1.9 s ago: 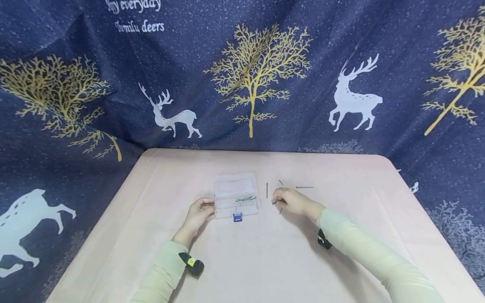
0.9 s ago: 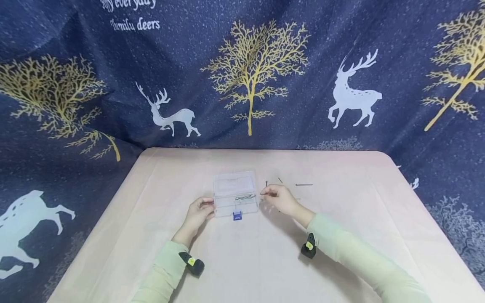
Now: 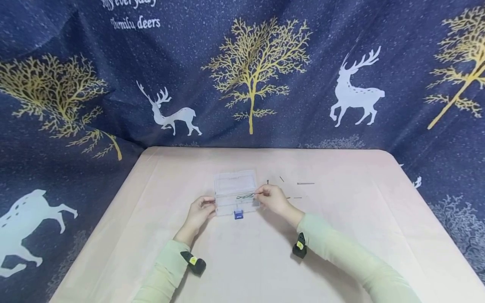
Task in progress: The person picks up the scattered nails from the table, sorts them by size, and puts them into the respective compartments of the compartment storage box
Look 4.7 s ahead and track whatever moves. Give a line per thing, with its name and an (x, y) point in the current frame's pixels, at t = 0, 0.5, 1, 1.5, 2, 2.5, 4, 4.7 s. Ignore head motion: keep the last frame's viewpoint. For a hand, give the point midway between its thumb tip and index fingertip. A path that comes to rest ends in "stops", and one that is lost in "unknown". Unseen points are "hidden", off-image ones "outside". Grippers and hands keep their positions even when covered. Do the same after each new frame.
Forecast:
right hand: (254, 197) (257, 198) (270, 205) (284, 208) (282, 210) (282, 210) (278, 204) (279, 205)

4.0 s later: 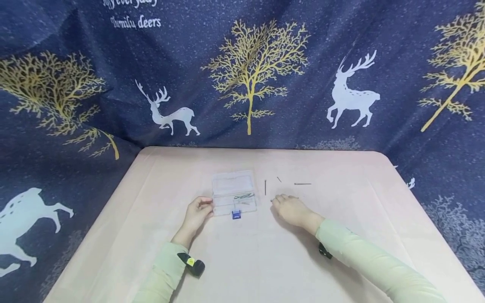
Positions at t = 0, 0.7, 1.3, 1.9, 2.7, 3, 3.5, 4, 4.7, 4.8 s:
right hand: (275, 204) (276, 205) (276, 203) (274, 207) (263, 200) (259, 200) (255, 197) (257, 196) (274, 192) (278, 192)

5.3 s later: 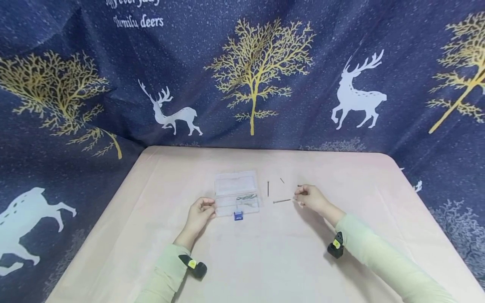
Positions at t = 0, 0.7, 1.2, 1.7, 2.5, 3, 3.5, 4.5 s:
small thin nail: (296, 199) (296, 199) (296, 199) (299, 199) (299, 194) (288, 194) (275, 195) (256, 196)
right hand: (295, 197) (302, 199) (301, 199) (305, 200) (301, 196) (289, 197) (277, 199) (258, 199)

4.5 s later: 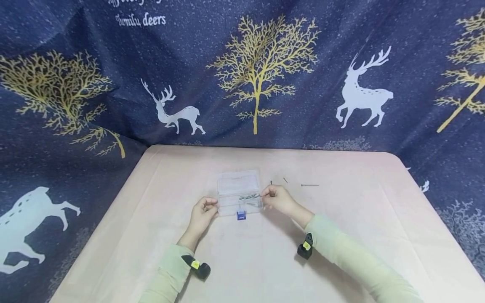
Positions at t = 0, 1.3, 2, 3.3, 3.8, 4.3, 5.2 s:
long dark nail: (284, 201) (284, 201) (284, 205) (286, 207) (287, 204) (284, 201) (270, 194)
right hand: (261, 200) (284, 194) (290, 205) (291, 209) (294, 203) (290, 201) (277, 194)

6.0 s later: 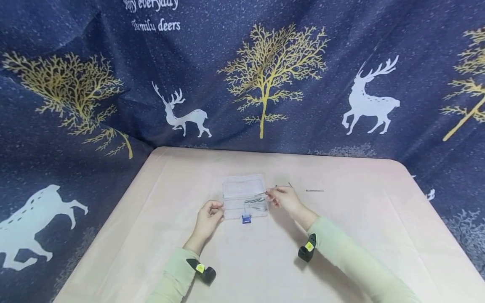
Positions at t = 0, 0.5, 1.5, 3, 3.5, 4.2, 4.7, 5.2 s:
right hand: (267, 193) (264, 192) (279, 187) (277, 197) stops

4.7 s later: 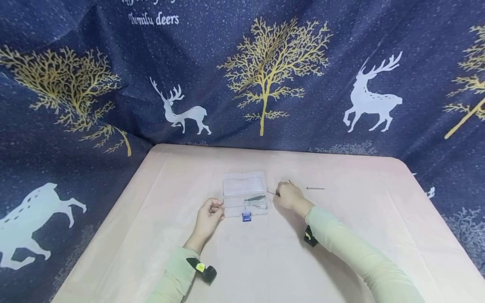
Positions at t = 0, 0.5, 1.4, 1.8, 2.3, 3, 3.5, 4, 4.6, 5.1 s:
long dark nail: (272, 193) (274, 191) (276, 193) (274, 193) (272, 191) (264, 193) (256, 194) hidden hidden hidden
right hand: (277, 198) (279, 196) (282, 192) (281, 191) (278, 188) (271, 189) (263, 191) (271, 190) (283, 184) (286, 184)

